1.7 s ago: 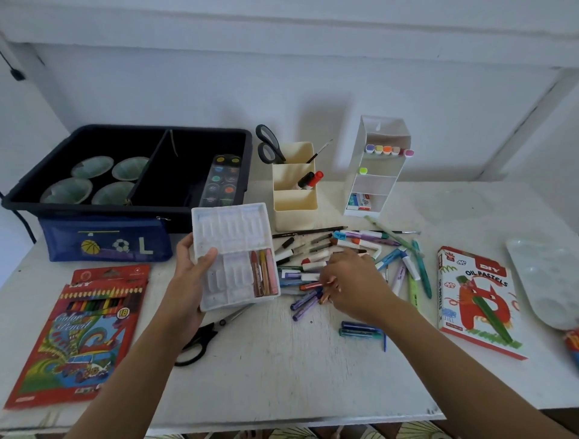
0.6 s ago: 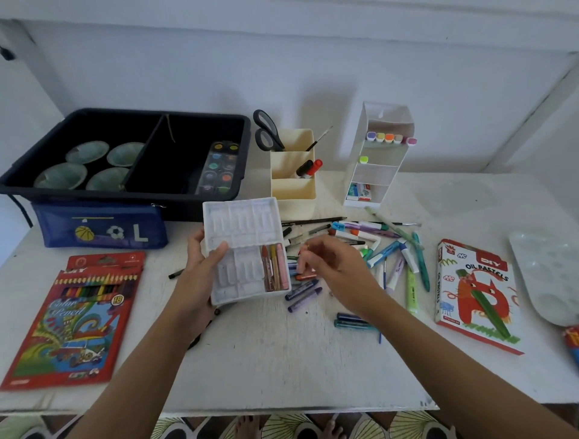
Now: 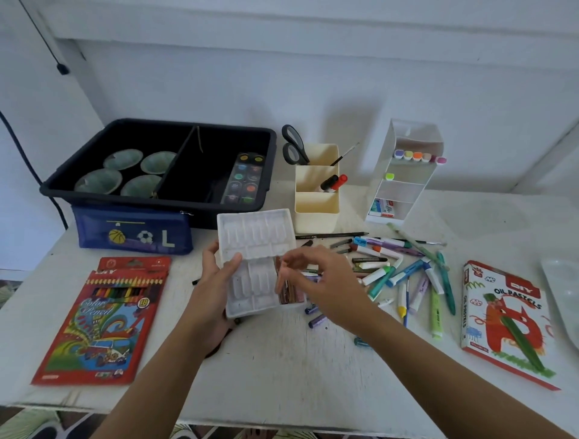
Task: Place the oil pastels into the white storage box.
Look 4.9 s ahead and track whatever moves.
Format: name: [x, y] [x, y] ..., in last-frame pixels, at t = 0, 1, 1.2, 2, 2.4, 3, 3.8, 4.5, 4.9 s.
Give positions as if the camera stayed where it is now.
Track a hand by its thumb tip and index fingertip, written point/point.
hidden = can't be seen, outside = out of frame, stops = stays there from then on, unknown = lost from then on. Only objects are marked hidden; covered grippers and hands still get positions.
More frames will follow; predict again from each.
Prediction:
white plastic pastel tray: [260, 262] [259, 264] [259, 268] [280, 261] [276, 261] [268, 265] [270, 253] [273, 255] [284, 249]
orange-brown oil pastel: [280, 280] [272, 285] [270, 293] [290, 286] [287, 287] [280, 290] [282, 278] [290, 276] [295, 275]
red-orange oil pastel: hidden hidden hidden [335, 289] [329, 289] [328, 289] [295, 263] [275, 275] [286, 268]
left hand: [240, 255]/[231, 236] [238, 257]/[229, 236] [236, 257]/[227, 238] [259, 254]/[247, 234] [258, 254]/[244, 233] [248, 259]/[239, 239] [250, 242]/[241, 226] [251, 244]/[244, 227] [264, 239]/[254, 220]
right hand: [283, 268]/[280, 260] [267, 275]/[269, 264] [265, 281]/[267, 274] [345, 289]/[339, 284] [341, 290]/[336, 284] [338, 284]/[331, 276] [296, 256]/[289, 255] [268, 269]/[273, 252] [318, 217]/[323, 218]

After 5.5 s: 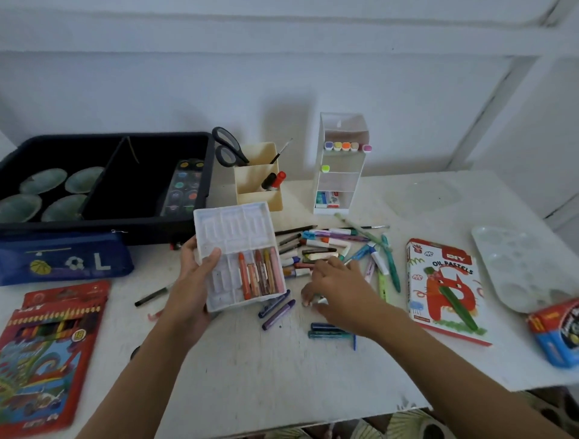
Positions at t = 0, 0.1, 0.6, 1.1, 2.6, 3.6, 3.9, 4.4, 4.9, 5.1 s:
white plastic pastel tray: [240, 256] [232, 254] [220, 259] [216, 268] [211, 269] [219, 262] [215, 264] [202, 277] [193, 287] [184, 289]
orange-brown oil pastel: [254, 280] [247, 277] [236, 282] [232, 291] hidden [235, 283] [231, 286] hidden hidden hidden
red-orange oil pastel: [244, 275] [238, 273] [226, 279] [222, 288] [216, 276] [225, 280] [221, 283] [209, 297] [201, 321] [193, 321]
peach oil pastel: [308, 300] [305, 298] [304, 287] [256, 248] [199, 283] [214, 284] [210, 288] [195, 302] [182, 321] [171, 319]
purple oil pastel: [279, 315] [279, 315] [279, 315] [279, 315] hidden [274, 314] [274, 307] [220, 297] [180, 318] [171, 316]
left hand: [217, 251]/[208, 233] [208, 249]/[200, 232] [193, 255]/[185, 238] [190, 265]/[183, 246] [184, 264]/[182, 250] [190, 257]/[187, 241] [185, 262]/[182, 245] [173, 273]/[173, 257] [162, 284]/[165, 262] [167, 300]/[156, 262]
right hand: [310, 302]/[300, 294] [307, 299]/[298, 290] [301, 290]/[294, 284] [270, 237]/[264, 240] [212, 312]/[213, 301] [279, 311]/[269, 303] [289, 296]/[273, 299] [227, 288]/[219, 283] [180, 306]/[167, 299] [165, 309]/[168, 277]

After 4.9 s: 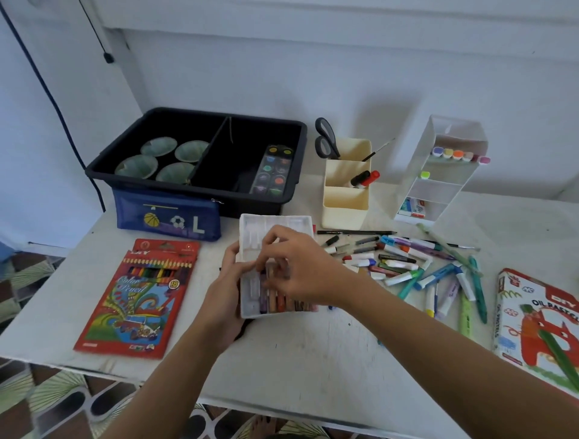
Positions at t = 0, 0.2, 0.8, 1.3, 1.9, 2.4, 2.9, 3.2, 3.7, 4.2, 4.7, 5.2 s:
white plastic pastel tray: [278, 265] [270, 265] [269, 255] [273, 247] [285, 255] [284, 252] [284, 253] [285, 253] [278, 263] [270, 268] [267, 275] [267, 275]
orange-brown oil pastel: hidden hidden [280, 278] [286, 274] hidden hidden hidden hidden [288, 287] [279, 292] hidden hidden
red-orange oil pastel: [280, 299] [274, 297] [272, 273] [277, 269] [287, 291] [288, 283] [289, 276] [289, 272] [281, 282] [272, 287] [263, 305] [265, 299]
peach oil pastel: [272, 294] [266, 290] [263, 273] [269, 269] [278, 291] [278, 290] [280, 275] [281, 267] [273, 281] [264, 287] [256, 305] [258, 299]
purple oil pastel: [263, 291] [255, 287] [255, 274] [260, 271] [269, 291] [268, 285] [271, 272] [273, 265] [265, 282] [256, 287] hidden hidden
gray oil pastel: hidden hidden [323, 287] [328, 266] [265, 278] [260, 277] [263, 272] [265, 269] [257, 281] [249, 287] hidden hidden
dark violet-blue oil pastel: [339, 302] [339, 302] [339, 302] [339, 302] [339, 302] [339, 302] [339, 302] [339, 302] [339, 302] [335, 293] [245, 294] [238, 292]
left hand: [252, 256]/[257, 237] [254, 272]/[250, 235] [258, 268]/[247, 232] [253, 254]/[248, 227] [254, 245]/[270, 233] [252, 242]/[269, 229] [252, 242]/[268, 229] [255, 244]/[270, 231] [251, 253]/[261, 238] [243, 252]/[257, 249] [233, 270]/[235, 259] [230, 272]/[231, 260]
right hand: [267, 280]/[257, 271] [254, 279]/[262, 251] [329, 281]/[326, 279] [327, 269]/[328, 267] [281, 279]/[263, 268] [275, 282]/[257, 271] [265, 287]/[262, 269] [260, 283]/[262, 270] [332, 253]/[326, 250] [327, 292]/[322, 286] [260, 296]/[244, 289] [248, 302]/[238, 297]

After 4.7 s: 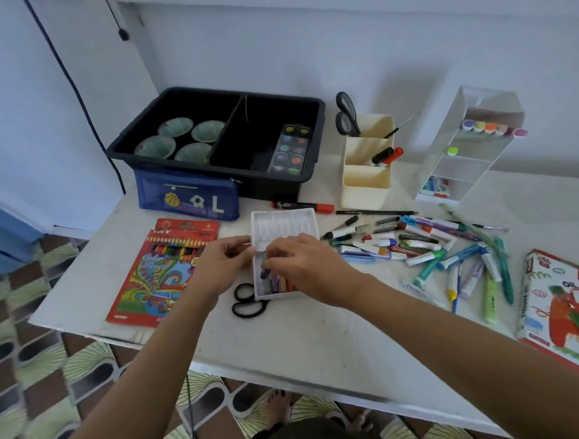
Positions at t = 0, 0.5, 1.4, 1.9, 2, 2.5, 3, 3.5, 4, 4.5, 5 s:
white plastic pastel tray: [286, 254] [284, 253] [287, 249] [298, 254] stops
red-orange oil pastel: [282, 283] [283, 277] [286, 265] [292, 269] stops
peach oil pastel: [275, 283] [276, 277] [278, 264] [285, 269] stops
dark violet-blue oil pastel: [266, 272] [258, 270] [259, 262] [262, 264] [262, 264] [262, 264] [262, 264] [262, 264] [262, 264] hidden hidden
light blue oil pastel: [359, 259] [359, 259] [359, 259] [359, 259] [362, 259] [377, 258] [379, 268] [306, 237] [309, 226] [311, 222] [315, 236]
dark blue oil pastel: [421, 316] [421, 316] [421, 316] [421, 316] [421, 316] [420, 310] [404, 290] [368, 233] [321, 228] [324, 232] [325, 246]
left hand: [253, 249]/[254, 238] [250, 251]/[251, 240] [258, 245]/[257, 227] [357, 262]/[365, 251] [366, 268]/[373, 251] [360, 268]/[366, 246] [361, 263]/[368, 251] [298, 230]/[298, 224] [310, 216]/[306, 208] [311, 227]/[314, 224] [313, 248]/[315, 238]
right hand: [280, 274]/[265, 266] [269, 280]/[258, 275] [297, 243]/[290, 237] [389, 250]/[383, 249] [399, 273]/[395, 271] [414, 310]/[409, 296] [402, 288]/[398, 281] [364, 240]/[360, 231] [322, 241]/[314, 227] [325, 244]/[324, 237] [325, 261]/[322, 254]

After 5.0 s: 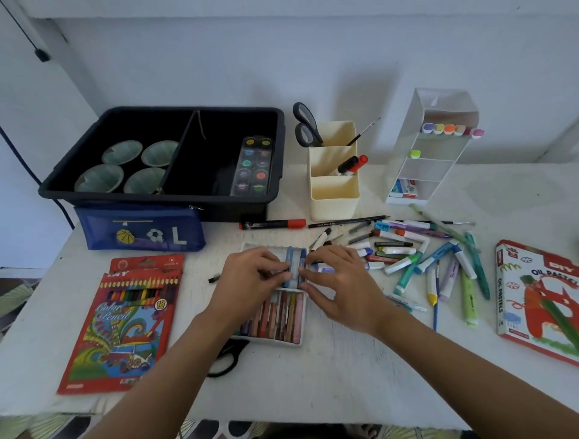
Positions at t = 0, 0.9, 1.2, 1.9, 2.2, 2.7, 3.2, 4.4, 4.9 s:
green oil pastel: hidden hidden [337, 261] [337, 261] [336, 258] [339, 259] [344, 255] [275, 263] [276, 266]
dark green oil pastel: hidden hidden hidden hidden hidden [382, 249] [392, 255] [291, 262] [292, 265]
left hand: [289, 272]/[290, 260] [304, 257]/[306, 250] [326, 255]/[332, 244] [340, 265]/[335, 252] [335, 267]/[332, 251] [335, 264]/[342, 247] [344, 256]/[347, 247] [286, 255]/[277, 238] [274, 265]/[278, 255]
right hand: [304, 284]/[300, 275] [344, 258]/[339, 250] [353, 269]/[347, 257] [382, 248]/[376, 241] [380, 265]/[377, 253] [372, 244]/[369, 238] [393, 259]/[392, 253] [302, 274]/[288, 255] [301, 279]/[292, 269]

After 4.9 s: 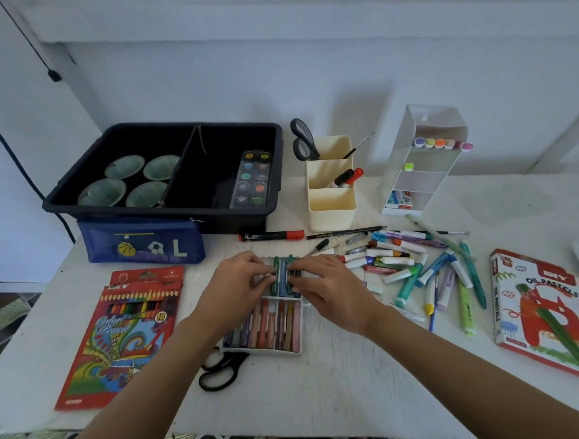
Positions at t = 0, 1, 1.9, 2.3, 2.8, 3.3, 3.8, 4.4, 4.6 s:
yellow oil pastel: hidden hidden hidden [410, 252] [410, 252] [423, 254] [431, 248] [348, 245] [288, 260]
black oil pastel: hidden hidden hidden hidden hidden hidden [401, 249] [369, 253] [322, 270]
thin blue paintbrush: [432, 309] [432, 309] [432, 309] [432, 309] [454, 327] [432, 331] stops
left hand: [273, 275]/[277, 265] [272, 283]/[277, 270] [357, 270]/[362, 250] [362, 275]/[368, 264] [385, 262]/[387, 248] [392, 259]/[396, 253] [397, 256]/[395, 249] [320, 258]/[320, 243] [274, 269]/[272, 259]
right hand: [300, 289]/[290, 279] [289, 287]/[282, 275] [390, 274]/[392, 267] [404, 277]/[405, 261] [413, 273]/[414, 270] [439, 257]/[428, 248] [411, 250]/[401, 238] [382, 243]/[376, 235] [334, 251]/[328, 249]

